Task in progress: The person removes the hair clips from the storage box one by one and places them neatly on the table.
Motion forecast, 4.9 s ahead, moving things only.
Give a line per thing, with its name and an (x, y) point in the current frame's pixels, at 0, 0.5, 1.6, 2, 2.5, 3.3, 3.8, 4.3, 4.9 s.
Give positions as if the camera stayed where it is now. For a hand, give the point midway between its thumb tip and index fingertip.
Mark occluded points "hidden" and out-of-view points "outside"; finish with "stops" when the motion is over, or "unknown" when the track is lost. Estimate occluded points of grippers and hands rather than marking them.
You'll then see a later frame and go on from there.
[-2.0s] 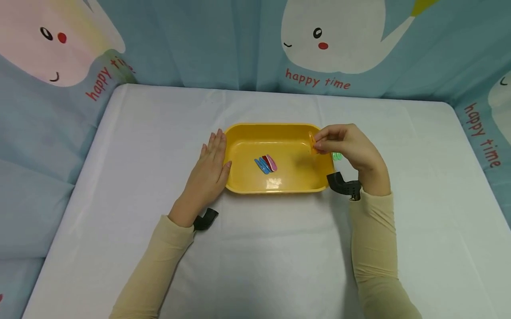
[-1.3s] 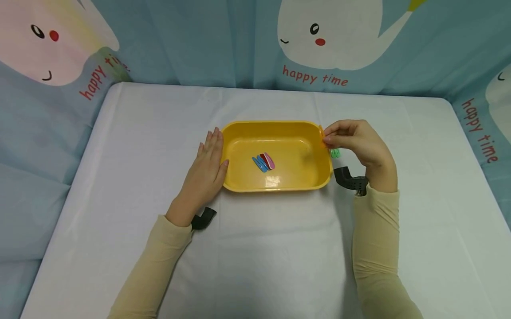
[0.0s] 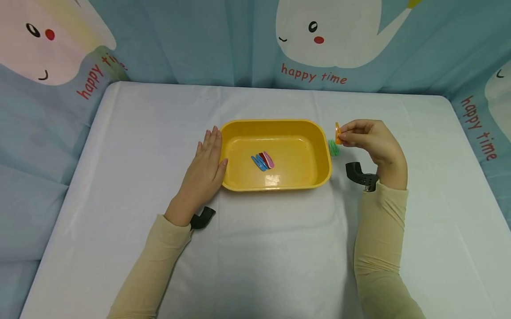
orange hair clip: (338, 134) (342, 137) (340, 146) (339, 146) stops
right hand: (337, 134) (340, 137) (338, 146) (337, 146) (337, 147) (339, 146) (339, 140) (339, 132) (321, 135)

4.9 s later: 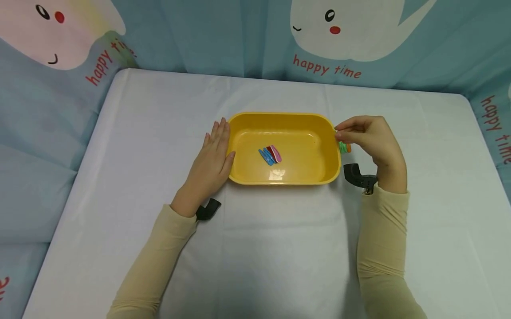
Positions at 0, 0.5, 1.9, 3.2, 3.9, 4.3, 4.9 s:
pink hair clip: (277, 153) (277, 153) (277, 153) (279, 153) (280, 150) (280, 149) (284, 142)
right hand: (333, 131) (321, 136) (275, 142) (275, 152) (278, 150) (276, 148) (282, 141)

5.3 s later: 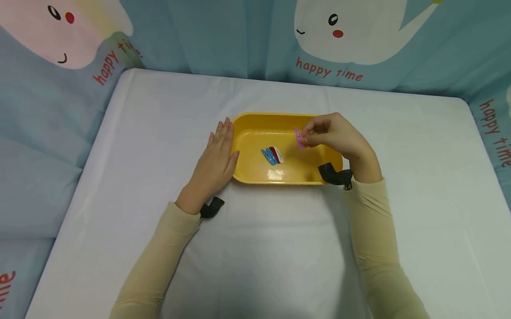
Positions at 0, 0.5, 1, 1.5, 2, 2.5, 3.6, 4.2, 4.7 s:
pink hair clip: (299, 138) (315, 141) (326, 137) (334, 135) (340, 134) (342, 135) (348, 139) (354, 140) (355, 142)
right hand: (298, 139) (314, 141) (325, 138) (332, 136) (338, 135) (341, 136) (346, 139) (353, 140) (353, 141)

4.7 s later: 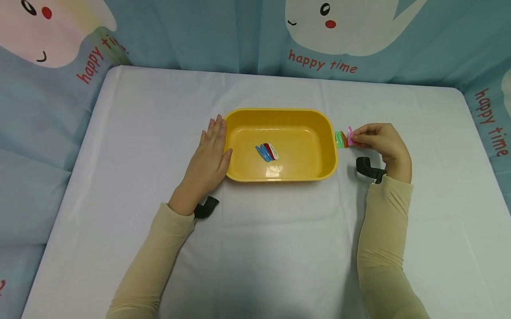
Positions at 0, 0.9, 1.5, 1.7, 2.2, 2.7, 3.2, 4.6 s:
right hand: (349, 136) (347, 137) (349, 137) (350, 136) (351, 137) (351, 131) (344, 127) (321, 134)

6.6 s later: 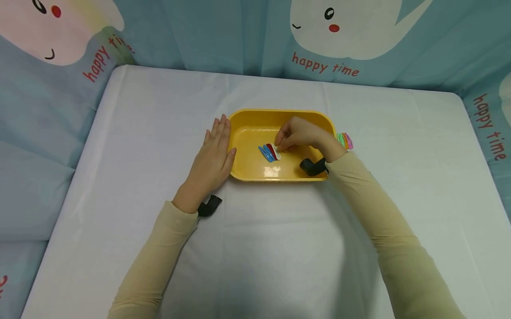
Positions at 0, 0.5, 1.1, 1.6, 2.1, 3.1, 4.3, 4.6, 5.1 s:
white hair clip: (277, 152) (277, 153) (280, 151) (279, 146) (288, 141) (314, 138) (331, 133) (334, 133) (339, 133)
right hand: (273, 147) (273, 149) (276, 148) (274, 144) (286, 140) (314, 136) (330, 132) (333, 132) (337, 131)

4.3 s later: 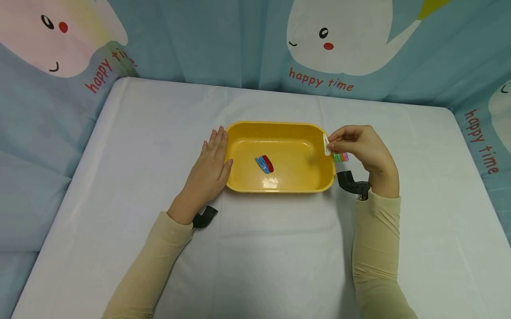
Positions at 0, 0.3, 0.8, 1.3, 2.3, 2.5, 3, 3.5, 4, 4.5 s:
white hair clip: (327, 144) (329, 144) (334, 144) (337, 144) (346, 145) (348, 145) (350, 146) (353, 146) (351, 147) (350, 151)
right hand: (325, 144) (328, 143) (333, 143) (336, 143) (344, 143) (347, 143) (349, 144) (351, 144) (350, 146) (349, 149)

